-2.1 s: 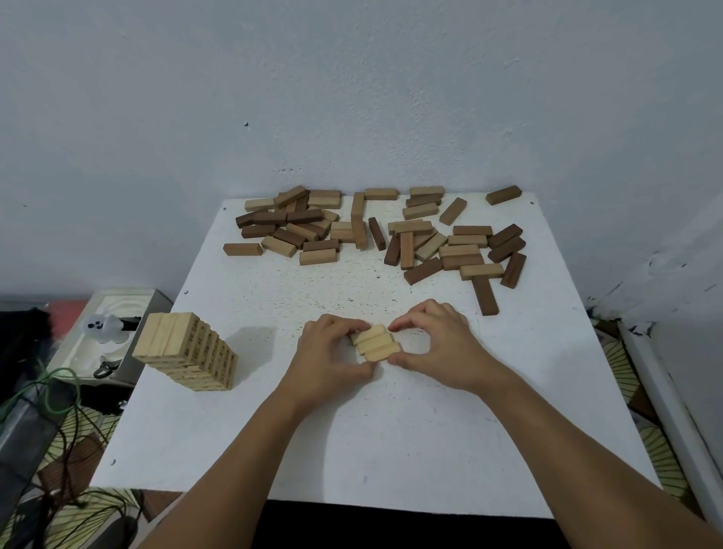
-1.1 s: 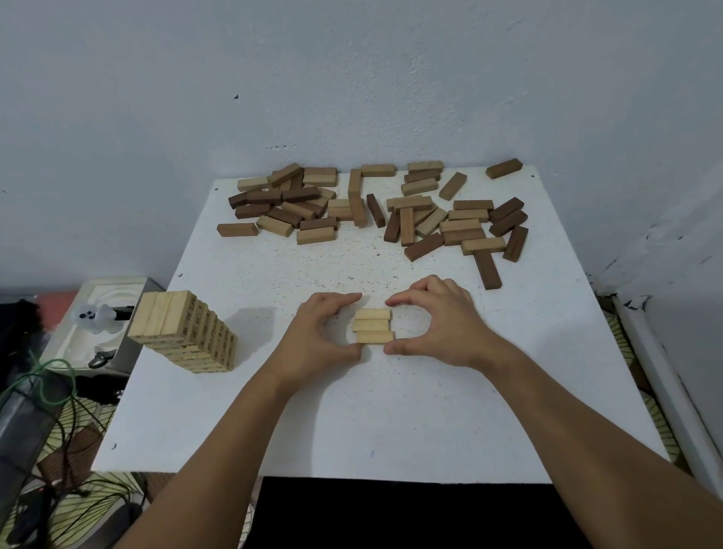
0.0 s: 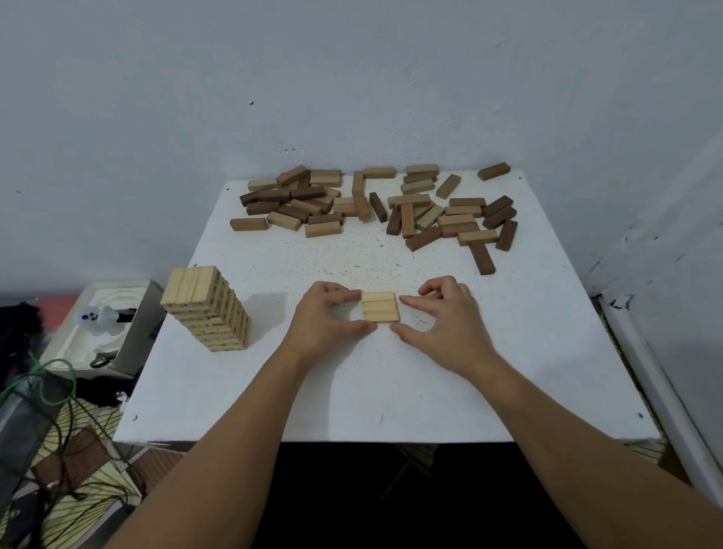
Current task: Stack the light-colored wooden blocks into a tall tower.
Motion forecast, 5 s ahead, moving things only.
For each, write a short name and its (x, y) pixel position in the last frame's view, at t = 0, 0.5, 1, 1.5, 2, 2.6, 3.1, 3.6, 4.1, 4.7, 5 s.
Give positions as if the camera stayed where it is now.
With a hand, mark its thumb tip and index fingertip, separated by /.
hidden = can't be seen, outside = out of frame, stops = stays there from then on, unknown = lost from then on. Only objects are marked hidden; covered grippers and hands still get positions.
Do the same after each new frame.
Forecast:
row of three pale wooden blocks: (380, 307) (379, 307) (380, 307) (380, 306) (379, 307) (389, 279) (267, 221) (164, 275) (162, 284) (157, 286) (154, 289)
left hand: (374, 322)/(361, 291) (374, 321)/(360, 291) (373, 324)/(361, 297) (373, 324)/(357, 282) (375, 322)/(369, 289) (381, 296)/(381, 260) (264, 244)/(264, 191) (177, 296)/(179, 249) (172, 302)/(177, 259) (161, 307)/(166, 250) (166, 315)/(174, 255)
right hand: (392, 324)/(401, 291) (393, 324)/(399, 303) (394, 327)/(402, 316) (392, 325)/(404, 298) (391, 319)/(395, 284) (399, 300)/(401, 259) (295, 247)/(291, 194) (200, 292)/(198, 250) (199, 299)/(200, 260) (197, 295)/(199, 242) (195, 301)/(207, 247)

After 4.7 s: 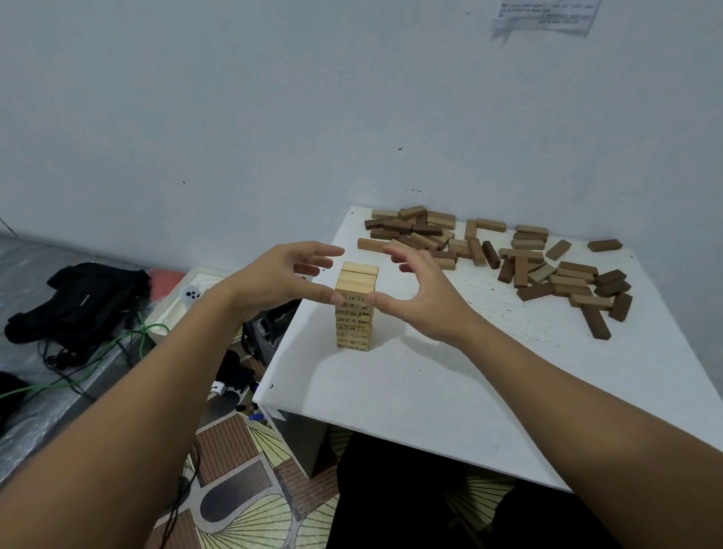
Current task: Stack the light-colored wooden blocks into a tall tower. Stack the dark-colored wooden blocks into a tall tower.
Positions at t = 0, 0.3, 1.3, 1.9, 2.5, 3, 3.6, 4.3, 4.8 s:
dark brown wooden block: (595, 321) (595, 321) (595, 321) (595, 321) (595, 321) (595, 321) (595, 321) (596, 323) (580, 323)
left hand: (341, 296)/(345, 252) (346, 302)/(349, 257) (338, 276)/(332, 247) (307, 240)/(351, 255) (312, 246)/(375, 270) (299, 238)/(336, 253) (442, 218)/(448, 215) (541, 316)/(537, 285) (536, 321)/(529, 305)
right hand: (371, 293)/(379, 251) (365, 297)/(375, 257) (385, 269)/(391, 246) (393, 264)/(357, 280) (394, 262)/(347, 269) (418, 254)/(392, 250) (547, 264)/(487, 265) (590, 341)/(596, 322) (589, 346)/(585, 326)

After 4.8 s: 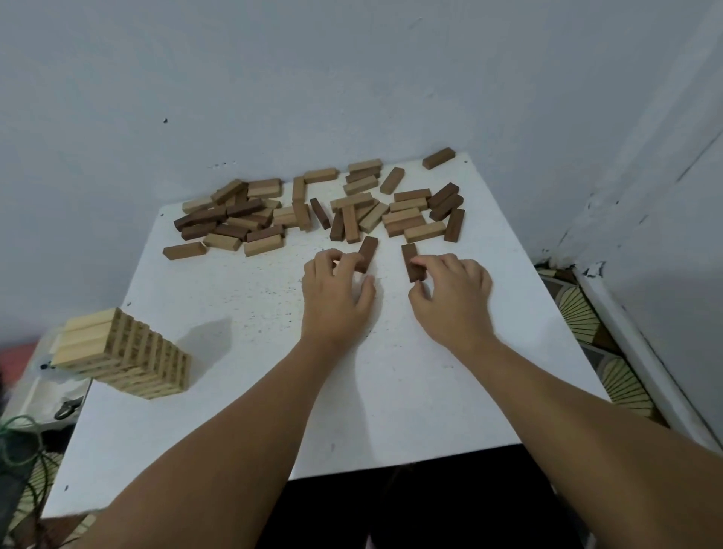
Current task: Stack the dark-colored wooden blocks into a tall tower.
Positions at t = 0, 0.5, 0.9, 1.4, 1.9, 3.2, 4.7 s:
dark brown wooden block: (366, 254) (381, 266) (381, 265) (380, 269) (345, 312) (349, 323) (349, 325)
dark brown wooden block: (412, 261) (394, 267) (394, 268) (393, 272) (363, 308) (364, 323) (365, 324)
dark brown wooden block: (454, 225) (454, 225) (454, 223) (408, 270) (378, 300) (379, 319) (380, 322)
left hand: (366, 278)/(358, 261) (388, 286)/(376, 258) (380, 283)/(382, 264) (382, 287)/(382, 269) (354, 332)/(336, 289) (359, 350)/(361, 306) (362, 352)/(361, 303)
right hand: (423, 285)/(416, 264) (422, 286)/(400, 261) (443, 262)/(455, 230) (413, 297)/(406, 283) (383, 325)/(384, 294) (373, 344)/(380, 291) (371, 347)/(372, 293)

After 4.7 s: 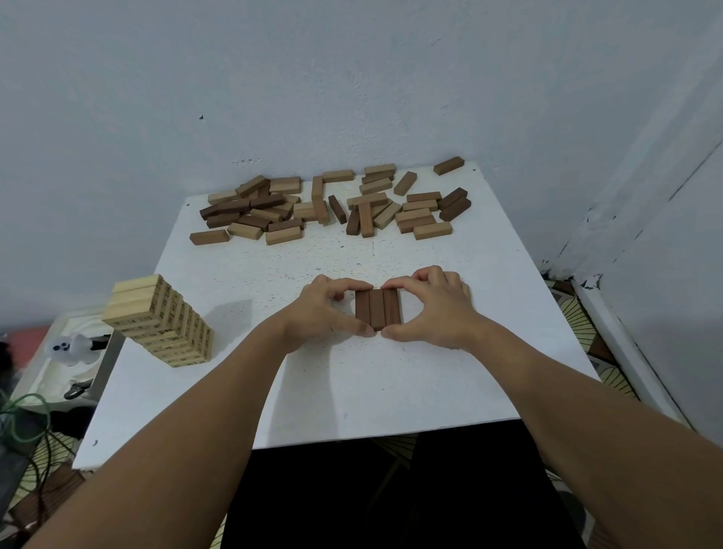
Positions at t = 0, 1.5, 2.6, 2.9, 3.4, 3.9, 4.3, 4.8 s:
tan wooden block: (433, 230) (435, 239) (441, 240) (447, 237) (418, 254) (417, 248) (417, 255) (387, 268)
tan wooden block: (412, 214) (412, 214) (412, 229) (400, 242) (402, 243) (404, 243) (407, 245) (391, 255)
tan wooden block: (419, 206) (419, 206) (411, 217) (391, 232) (389, 240) (392, 239) (399, 238) (383, 246)
medium brown wooden block: (416, 223) (416, 223) (427, 233) (434, 230) (431, 228) (436, 221) stops
left hand: (375, 332)/(375, 289) (407, 212)/(407, 206) (407, 224)/(391, 225) (392, 238)/(371, 245) (399, 247)/(383, 241) (415, 253)/(388, 233) (411, 258)/(395, 234) (377, 281)/(363, 247)
right hand: (383, 328)/(385, 280) (421, 248)/(451, 225) (433, 249)/(434, 235) (436, 246)/(443, 226) (404, 269)/(427, 232) (405, 260)/(431, 226) (406, 265)/(429, 222) (409, 266)/(411, 246)

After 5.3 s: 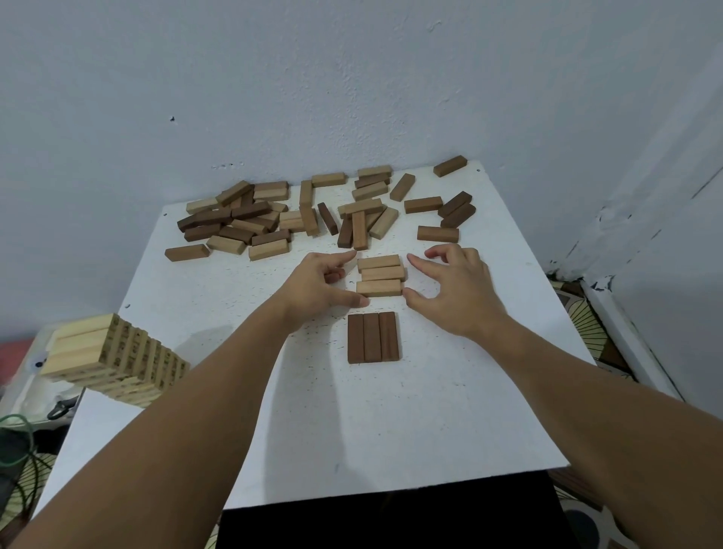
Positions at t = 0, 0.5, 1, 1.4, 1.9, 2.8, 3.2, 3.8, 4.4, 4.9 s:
tan wooden block: (378, 288) (379, 287) (379, 287) (379, 288) (380, 288) (381, 287) (381, 288) (381, 287) (384, 289) (368, 326)
tan wooden block: (382, 274) (382, 274) (380, 274) (380, 275) (381, 275) (380, 275) (381, 274) (381, 274) (384, 275) (369, 309)
tan wooden block: (378, 263) (379, 262) (379, 262) (380, 264) (379, 264) (380, 263) (380, 263) (380, 262) (385, 262) (368, 294)
left hand: (369, 303)/(357, 252) (371, 303)/(359, 256) (370, 301)/(363, 255) (370, 300)/(364, 256) (370, 307)/(353, 263) (367, 306)/(350, 286) (365, 306)/(358, 283) (367, 304)/(357, 250) (373, 305)/(370, 252) (350, 340)/(350, 286)
right hand: (405, 286)/(410, 253) (415, 274)/(410, 259) (403, 289)/(407, 251) (401, 291)/(407, 247) (400, 294)/(413, 261) (398, 295)/(409, 272) (398, 294)/(407, 273) (398, 291)/(411, 238) (398, 297)/(404, 250) (388, 337)/(387, 285)

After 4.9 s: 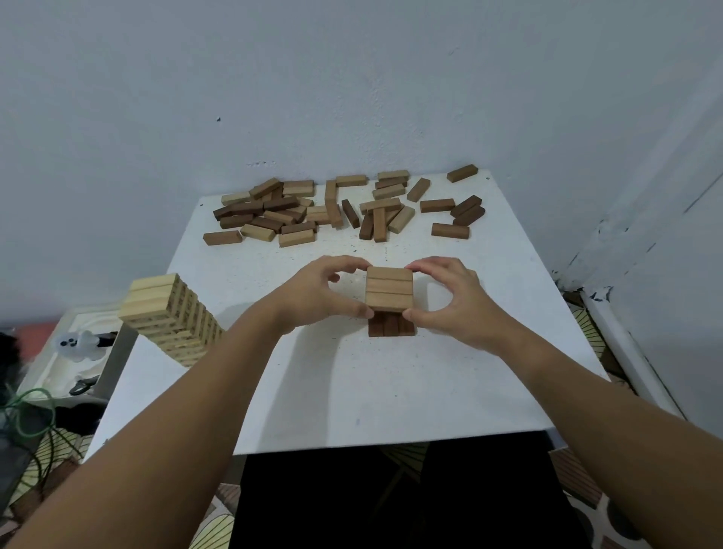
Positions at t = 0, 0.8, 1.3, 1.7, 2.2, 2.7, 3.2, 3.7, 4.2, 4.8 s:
tan wooden block: (389, 302) (391, 323) stops
tan wooden block: (390, 288) (391, 309) stops
tan wooden block: (390, 274) (390, 296) stops
left hand: (373, 312)/(374, 266) (381, 337)/(376, 292) (379, 339)/(374, 293) (379, 340)/(373, 295) (380, 340)/(374, 295) (379, 340)/(374, 296) (385, 339)/(377, 288) (387, 343)/(380, 289) (389, 339)/(382, 293) (390, 335)/(384, 292)
right hand: (406, 312)/(407, 267) (405, 335)/(407, 288) (404, 334)/(406, 286) (405, 335)/(409, 281) (405, 335)/(408, 287) (406, 336)/(408, 288) (402, 336)/(404, 279) (402, 336)/(403, 281) (398, 336)/(399, 287) (403, 335)/(398, 290)

